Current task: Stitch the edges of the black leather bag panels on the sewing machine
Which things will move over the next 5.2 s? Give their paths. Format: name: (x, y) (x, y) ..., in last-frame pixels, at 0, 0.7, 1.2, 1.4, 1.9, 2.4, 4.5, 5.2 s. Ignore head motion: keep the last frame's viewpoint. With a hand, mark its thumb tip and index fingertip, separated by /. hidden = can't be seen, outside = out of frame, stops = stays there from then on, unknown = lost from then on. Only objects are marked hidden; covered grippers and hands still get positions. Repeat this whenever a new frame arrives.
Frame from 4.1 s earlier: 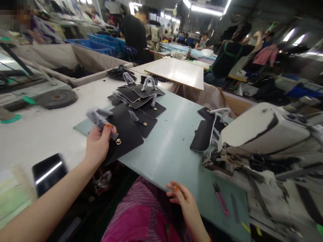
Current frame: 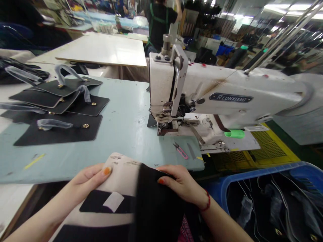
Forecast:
black leather bag panel with wrapped handle: (134, 202) (142, 199) (142, 190) (139, 184) (136, 180) (137, 180) (97, 140) (135, 142)
left hand: (113, 169)/(117, 174) (120, 179)/(117, 181) unknown
right hand: (158, 180)/(149, 174) (162, 178)/(154, 180) (155, 178)/(147, 179) (152, 176)/(145, 178) (146, 172)/(137, 172) (140, 171)/(131, 172) (158, 155)/(149, 154) (145, 156)/(140, 163)

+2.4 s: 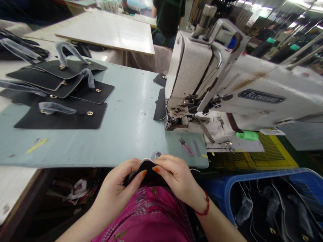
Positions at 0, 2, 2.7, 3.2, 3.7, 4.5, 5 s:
black leather bag panel with wrapped handle: (149, 176) (107, 131) (144, 136) (155, 122) (156, 120) (156, 118) (155, 116)
left hand: (143, 172)/(144, 177) (127, 169)/(137, 156) (148, 147)/(148, 150) (159, 119)/(156, 118) (161, 116)/(158, 114) (161, 121)/(160, 119) (161, 119)/(158, 118)
right hand: (154, 168)/(143, 167) (167, 151)/(157, 149) (155, 151)/(149, 157) (167, 125)/(161, 135) (169, 121)/(162, 132) (167, 125)/(163, 135) (167, 122)/(160, 131)

